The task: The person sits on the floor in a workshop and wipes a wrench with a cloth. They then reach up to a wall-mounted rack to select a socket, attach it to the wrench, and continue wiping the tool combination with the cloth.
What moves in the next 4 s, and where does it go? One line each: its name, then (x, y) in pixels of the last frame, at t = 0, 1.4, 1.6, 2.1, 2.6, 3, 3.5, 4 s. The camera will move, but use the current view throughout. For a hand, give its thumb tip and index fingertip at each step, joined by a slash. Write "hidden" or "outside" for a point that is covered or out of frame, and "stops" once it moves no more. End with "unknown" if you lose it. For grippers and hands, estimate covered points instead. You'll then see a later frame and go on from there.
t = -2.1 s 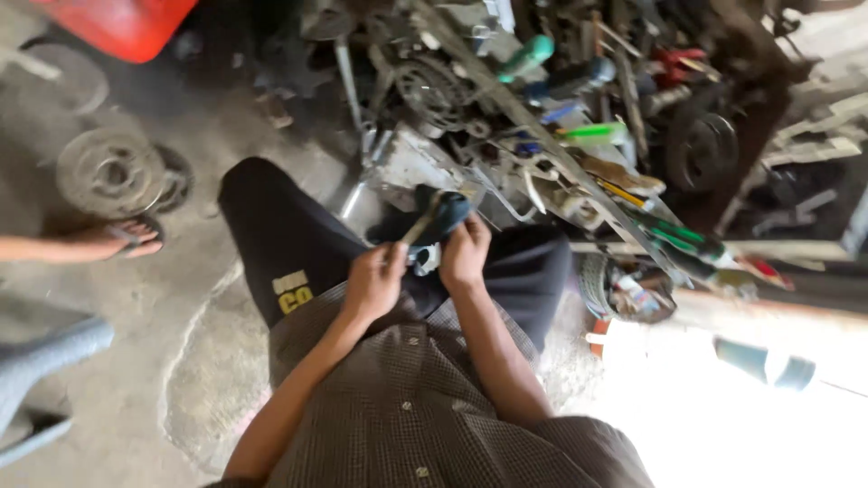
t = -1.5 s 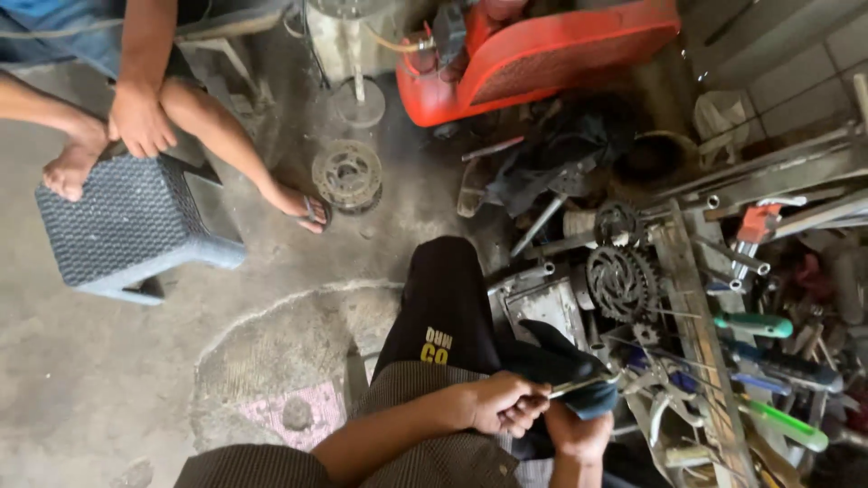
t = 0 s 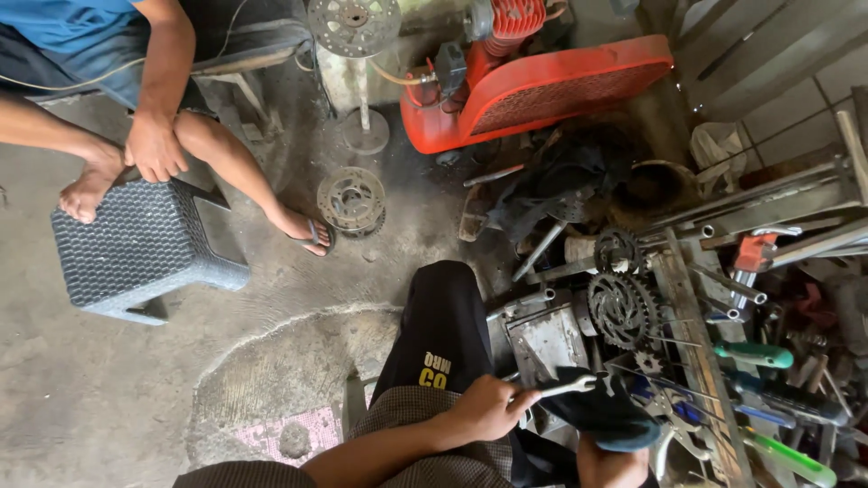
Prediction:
silver open-end wrench: (551, 392) (534, 370) (544, 359) (543, 393) (518, 372) (521, 379) (524, 364) (554, 376)
dark blue cloth: (608, 411) (629, 420) (650, 455) (570, 371) (557, 375) (563, 378) (596, 390) (578, 379)
left hand: (535, 396)/(527, 409) (518, 380)/(497, 383) (531, 365)/(511, 376) (539, 395)/(519, 399) (510, 372)/(486, 384) (512, 381)/(487, 396) (504, 368)/(486, 392) (541, 376)/(514, 401)
right hand: (586, 425)/(608, 402) (663, 440)/(649, 415) (669, 465)/(655, 441) (582, 399)/(582, 389) (559, 391)/(565, 378) (570, 392)/(569, 390) (603, 406)/(593, 395) (583, 379)/(574, 370)

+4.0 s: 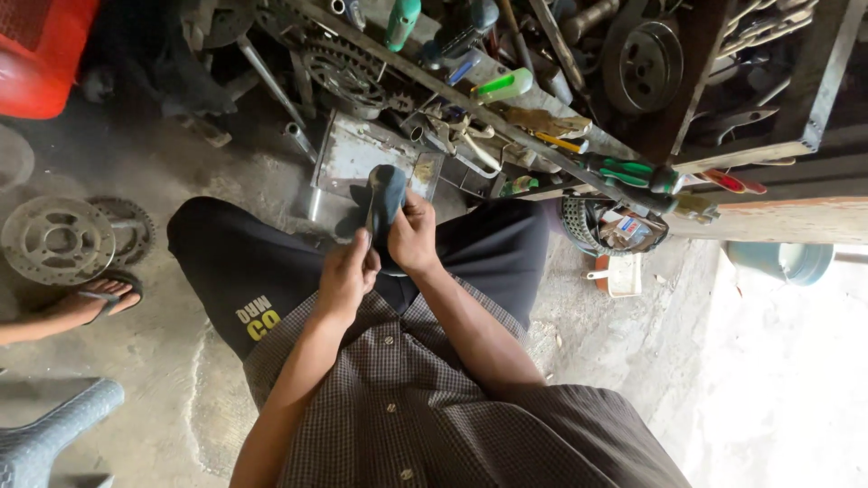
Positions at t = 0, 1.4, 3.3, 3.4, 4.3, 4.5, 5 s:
silver open-end wrench: (370, 221) (373, 229) (215, 281) (231, 265) (378, 232) (363, 231) (372, 235)
dark blue cloth: (385, 201) (394, 212) hidden hidden (380, 214) (389, 218) (388, 215)
left hand: (361, 235)/(372, 271) (362, 248)/(348, 258) (212, 298)/(234, 331) (219, 293)/(244, 325) (359, 244)/(365, 280) (350, 244)/(354, 279) (367, 251)/(370, 279)
right hand: (387, 196)/(375, 198) (406, 198)/(395, 193) unknown

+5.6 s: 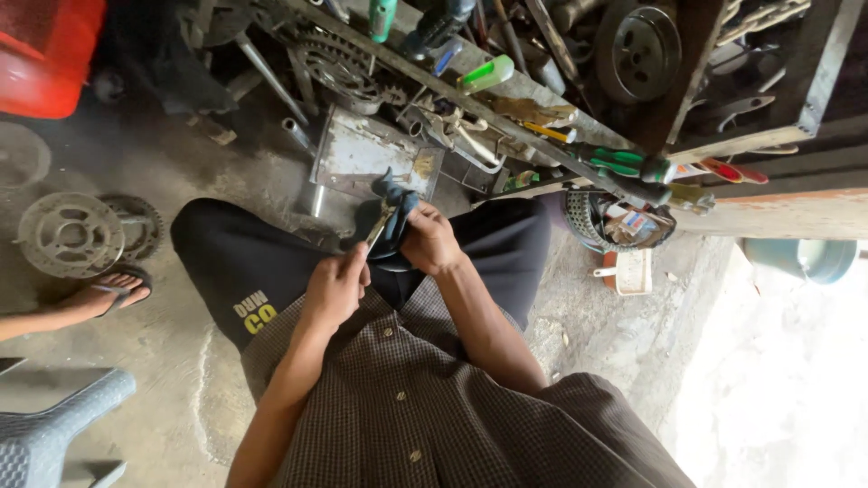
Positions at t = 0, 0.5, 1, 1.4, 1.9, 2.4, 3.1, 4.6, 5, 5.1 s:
dark blue cloth: (388, 217) (387, 226) (377, 206) (386, 219) (389, 215) (395, 214) (402, 201) (366, 216) (355, 222) (364, 223)
left hand: (362, 249)/(361, 288) (361, 248)/(353, 265) (367, 260)/(370, 293) (371, 250)/(361, 268) (373, 251)/(357, 267) (376, 246)/(366, 265) (380, 243)/(372, 259) (378, 253)/(386, 291) (362, 252)/(355, 288) (361, 254)/(356, 293)
right hand: (408, 211)/(394, 207) (394, 206)/(384, 206) (396, 191)/(384, 189) (395, 197)/(381, 197) (406, 192)/(389, 187) (411, 190)/(393, 188) (423, 175)/(409, 177) (399, 219)/(377, 197) (379, 218)/(370, 201) (378, 217)/(371, 206)

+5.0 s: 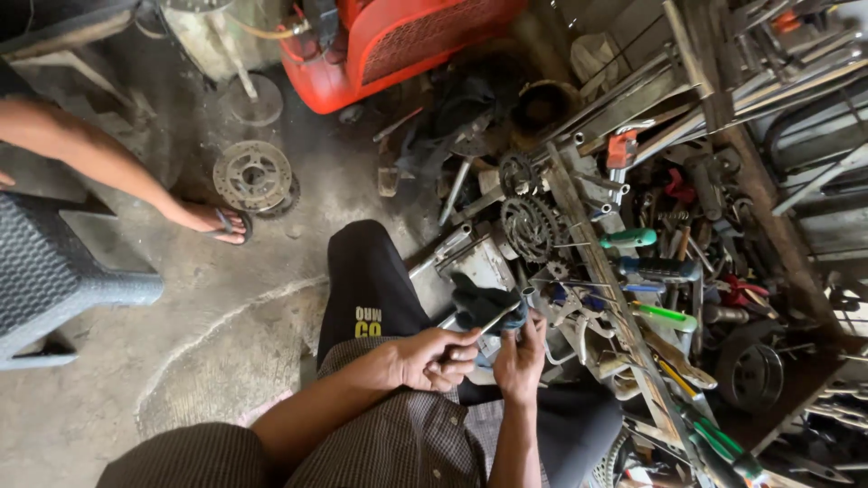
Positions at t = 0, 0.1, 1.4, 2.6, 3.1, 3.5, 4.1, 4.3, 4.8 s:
silver open-end wrench: (488, 327) (488, 329) (489, 306) (496, 297) (499, 317) (501, 301) (511, 289) (502, 308) (502, 260)
dark blue cloth: (488, 309) (493, 315) (521, 293) (488, 299) (517, 304) (482, 299) (488, 297) (488, 304) (492, 286)
left hand: (477, 333)/(452, 353) (477, 334)/(452, 358) (472, 313)/(468, 321) (481, 314)/(477, 329) (474, 321)/(467, 340) (475, 308)/(477, 328) (482, 313)/(476, 329) (472, 323)/(466, 337) (484, 275)/(479, 263)
right hand: (509, 321)/(512, 305) (508, 319)/(509, 308) (523, 295)/(530, 284) (507, 304)/(500, 297) (543, 305)/(527, 284) (509, 302)/(497, 300) (506, 303)/(497, 301) (514, 296)/(505, 294) (504, 287)/(493, 281)

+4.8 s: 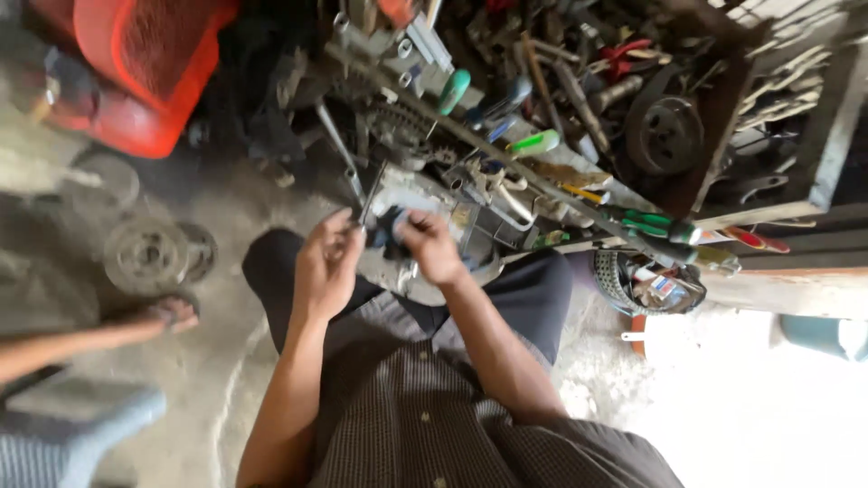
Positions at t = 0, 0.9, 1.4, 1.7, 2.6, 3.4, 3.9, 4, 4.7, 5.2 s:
silver open-end wrench: (366, 207) (341, 218) (360, 233) (247, 204) (334, 219) (320, 223) (339, 239) (336, 239) (365, 231) (393, 232)
dark blue cloth: (389, 232) (365, 258) (379, 282) (401, 255) (378, 244) (362, 255) (385, 253) (386, 257) (388, 270) (400, 262)
left hand: (356, 233)/(354, 224) (352, 234)/(358, 230) (368, 243)/(371, 239) (264, 210)/(272, 203) (348, 225)/(351, 221) (334, 232)/(333, 224) (349, 236)/(347, 233) (347, 239)/(346, 236) (371, 249)/(368, 238) (388, 272)/(388, 259)
right hand: (399, 225)/(387, 228) (366, 258)/(362, 256) (371, 264)/(364, 260) (416, 245)/(401, 240) (375, 256)/(380, 251) (370, 261)/(371, 252) (383, 251)/(376, 252) (384, 253)/(380, 253) (383, 274)/(379, 268) (397, 254)/(387, 254)

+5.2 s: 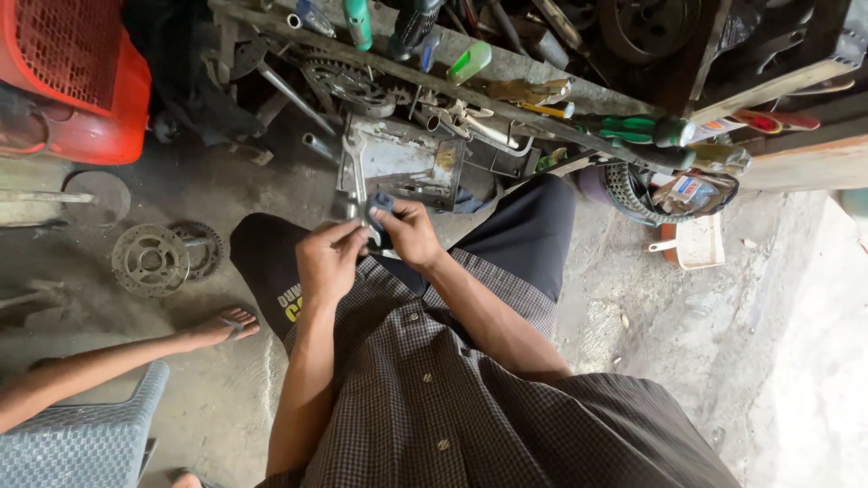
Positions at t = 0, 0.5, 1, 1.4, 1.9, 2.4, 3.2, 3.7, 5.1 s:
silver open-end wrench: (361, 187) (377, 227) (362, 223) (310, 231) (310, 219) (343, 216) (379, 212) (369, 228) (378, 226)
dark blue cloth: (378, 217) (377, 200) (393, 185) (367, 214) (380, 218) (374, 252) (393, 202) (380, 209) (409, 182)
left hand: (366, 230)/(363, 217) (378, 253)/(378, 240) (350, 248)/(350, 239) (313, 226)/(318, 220) (323, 217)/(326, 210) (349, 219)/(344, 209) (378, 256)/(371, 264) (378, 253)/(376, 257) (371, 260)/(379, 272)
right hand: (373, 209)/(363, 211) (376, 195)/(368, 199) (388, 174)/(382, 181) (368, 203)/(359, 202) (372, 208)/(368, 215) (365, 250)/(359, 247) (391, 184)/(381, 194) (382, 195)/(376, 212) (441, 159)/(404, 155)

